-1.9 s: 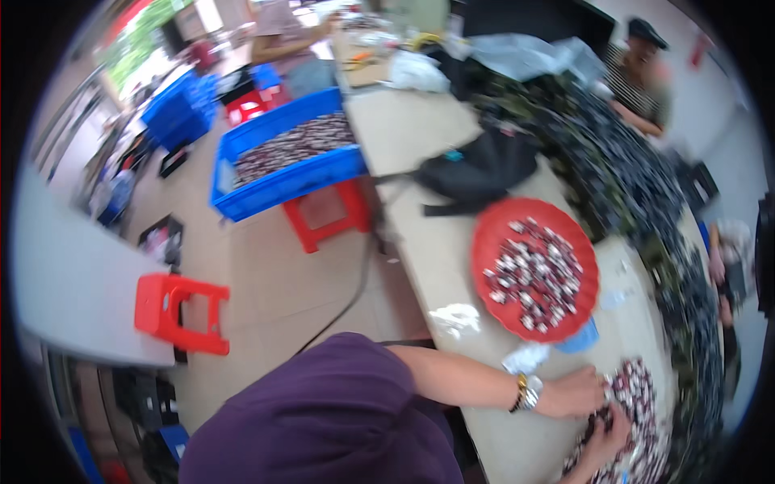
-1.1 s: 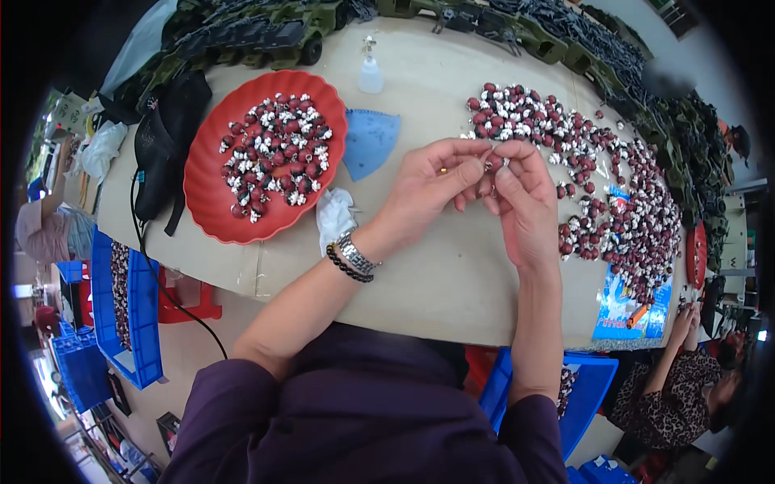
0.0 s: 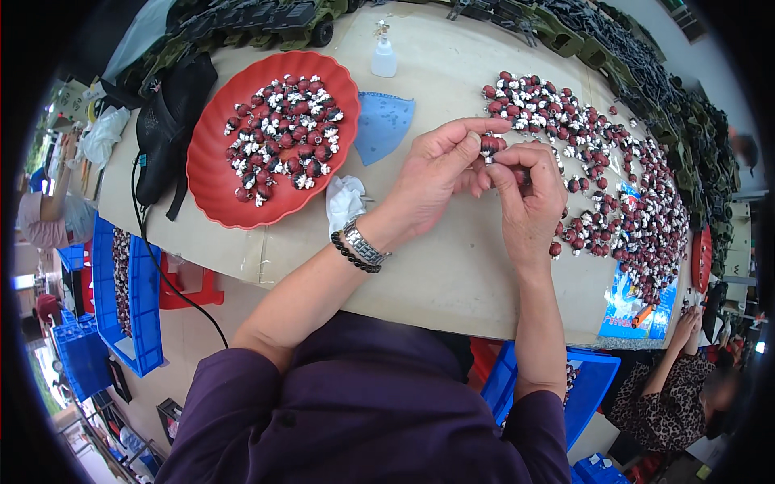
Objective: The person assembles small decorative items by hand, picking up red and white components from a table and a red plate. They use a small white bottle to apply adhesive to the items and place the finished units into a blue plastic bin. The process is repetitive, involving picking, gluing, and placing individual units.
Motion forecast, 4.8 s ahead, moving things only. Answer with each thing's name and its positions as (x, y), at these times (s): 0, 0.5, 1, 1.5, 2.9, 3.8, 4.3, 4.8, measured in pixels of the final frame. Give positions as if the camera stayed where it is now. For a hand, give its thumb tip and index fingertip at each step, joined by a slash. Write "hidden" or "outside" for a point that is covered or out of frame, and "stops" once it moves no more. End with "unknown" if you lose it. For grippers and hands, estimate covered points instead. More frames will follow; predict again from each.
red and white figurine: (489, 145) (490, 145) (490, 149) (491, 150) (444, 179) hidden hidden (451, 165)
red and white figurine: (521, 177) (517, 177) hidden hidden (516, 158) (495, 162) (489, 163) (454, 137)
left hand: (480, 136)/(502, 128) (485, 142)/(500, 127) (484, 144)/(497, 129) (485, 152)/(494, 132) (469, 130)/(473, 156) (487, 136)/(498, 153) (483, 133)/(498, 158) (446, 113)/(469, 134)
right hand: (492, 165)/(505, 156) (496, 163)/(501, 135) (494, 165)/(498, 132) (500, 162)/(501, 127) (500, 172)/(509, 141) (483, 181)/(501, 150) (478, 183)/(497, 151) (534, 163)/(550, 141)

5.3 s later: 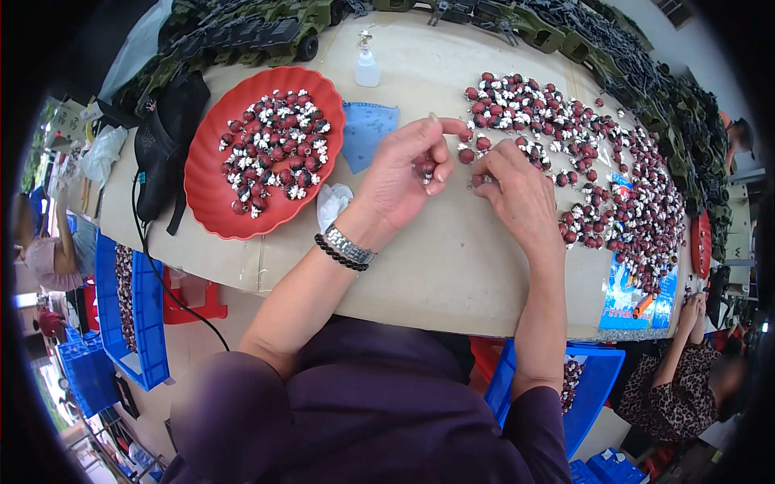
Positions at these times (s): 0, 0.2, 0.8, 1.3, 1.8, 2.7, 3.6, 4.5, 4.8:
red and white figurine: (425, 171) (433, 178) (437, 187) (438, 188) hidden hidden hidden (443, 191) (441, 194)
red and white figurine: (480, 180) (490, 161) (478, 158) (478, 159) (481, 165) (481, 171) (479, 169) (478, 164) (478, 154)
left hand: (434, 117)/(460, 131) (460, 135)/(476, 135) (469, 152)/(478, 144) (468, 150)/(480, 145) (477, 161)/(481, 152) (474, 160)/(477, 157) (472, 162)/(479, 156) (471, 156)/(480, 151) (471, 151)/(482, 142)
right hand: (489, 185)/(489, 172) (489, 174)/(495, 161) (482, 169)/(491, 153) (486, 167)/(495, 154) (487, 169)/(496, 163) (488, 169)/(493, 172) (487, 168)/(496, 172) (489, 166)/(494, 165) (483, 165)/(494, 152)

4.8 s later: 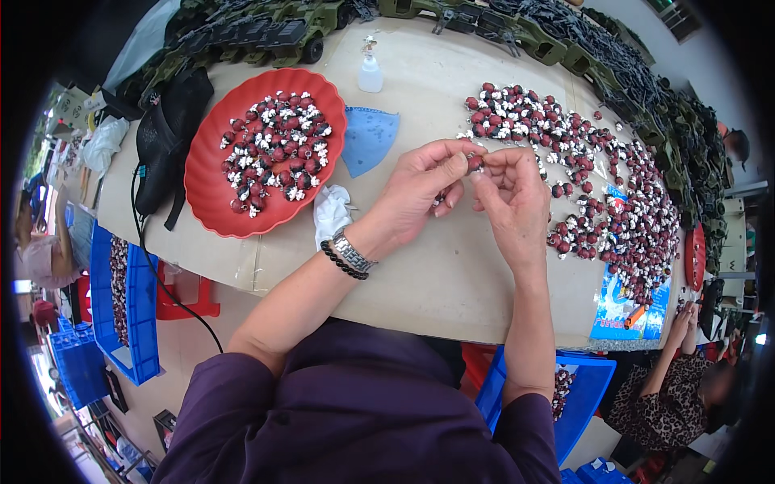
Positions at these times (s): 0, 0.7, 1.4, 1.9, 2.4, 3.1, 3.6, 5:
left hand: (468, 160)/(479, 151) (465, 158)/(485, 150) (469, 161)/(477, 158) (470, 163)/(472, 165) (477, 167)/(476, 167) (473, 174)/(479, 168) (474, 178)/(481, 164) (469, 181)/(474, 163)
right hand: (479, 174)/(491, 161) (466, 180)/(487, 170) (484, 170)/(482, 147) (483, 172)/(478, 149) (500, 169)/(483, 156) (493, 172)/(493, 169) (493, 174)/(492, 169) (483, 177)/(486, 171)

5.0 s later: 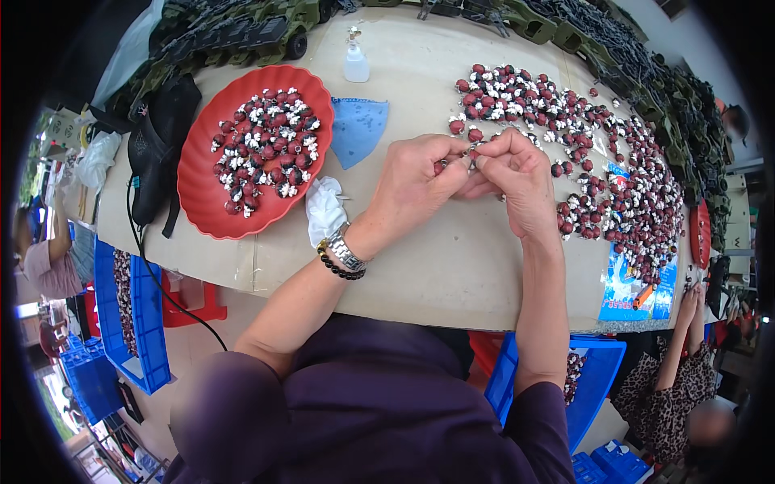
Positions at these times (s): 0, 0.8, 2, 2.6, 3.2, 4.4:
red and white figurine: (472, 160) (468, 157) (448, 154) (448, 154) hidden hidden
left hand: (463, 165)/(467, 146) (465, 155)/(469, 143) (436, 142)/(437, 142) (440, 143)/(447, 135) (445, 128)/(454, 149) (460, 152)/(474, 150)
right hand: (478, 159)/(482, 154) (480, 154)/(477, 144) (474, 156)/(466, 158) (468, 149)/(462, 148) (531, 141)/(532, 133) (469, 176)/(490, 165)

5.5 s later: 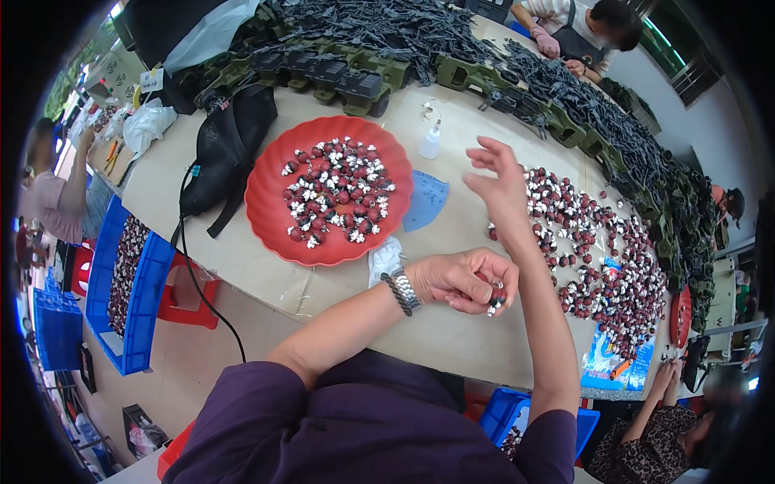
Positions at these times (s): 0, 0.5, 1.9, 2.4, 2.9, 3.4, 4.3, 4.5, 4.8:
small white glue bottle: (430, 143) (448, 141) (481, 213) (480, 212) (478, 213) (478, 211) (472, 181) (467, 165) (453, 150)
left hand: (487, 296)/(502, 301) (488, 303)/(503, 305) (492, 324)/(505, 321) (492, 323)/(507, 322) (493, 325)/(506, 324) (493, 325)/(506, 324) (484, 295)/(498, 297) (484, 301)/(496, 299) (479, 297)/(489, 293)
right hand: (468, 176)/(480, 146) (443, 151)/(447, 135) (485, 221)/(491, 206) (485, 220)/(490, 206) (484, 220)/(487, 206) (485, 218)/(488, 202) (466, 197)/(476, 176) (460, 173)/(472, 159) (455, 158)/(461, 149)

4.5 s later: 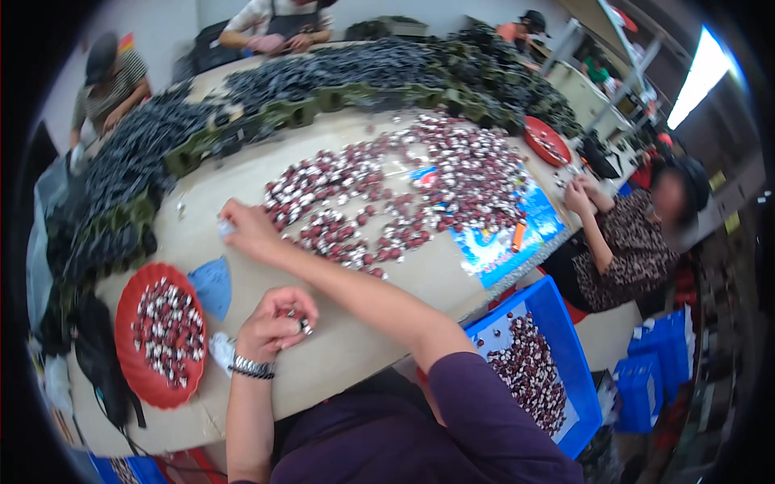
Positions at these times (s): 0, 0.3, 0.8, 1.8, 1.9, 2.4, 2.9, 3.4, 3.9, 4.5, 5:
small white glue bottle: (226, 227) (214, 225) (209, 210) (220, 211) stops
orange lighter: (518, 236) (518, 236) (518, 236) (518, 236) (518, 236) (512, 231) (507, 231) (498, 247) (473, 215) (342, 174) (264, 160)
left hand: (292, 327)/(308, 313) (286, 329)/(299, 314) (283, 327)/(296, 311) (298, 323)/(304, 310) (303, 322)/(308, 311) (313, 326)/(319, 316) (313, 325)/(317, 316) (311, 325)/(315, 315) (317, 326)/(318, 313) (343, 325)/(342, 321) (352, 324)/(348, 321)
right hand: (227, 239)/(226, 219) (220, 229)/(218, 217) (218, 214)/(215, 204) (326, 211)/(320, 179) (365, 213)/(363, 185) (514, 241)/(516, 224) (514, 244)/(508, 235) (513, 250)/(515, 243) (472, 220)/(483, 208) (350, 162)/(319, 159) (249, 159)/(247, 161)

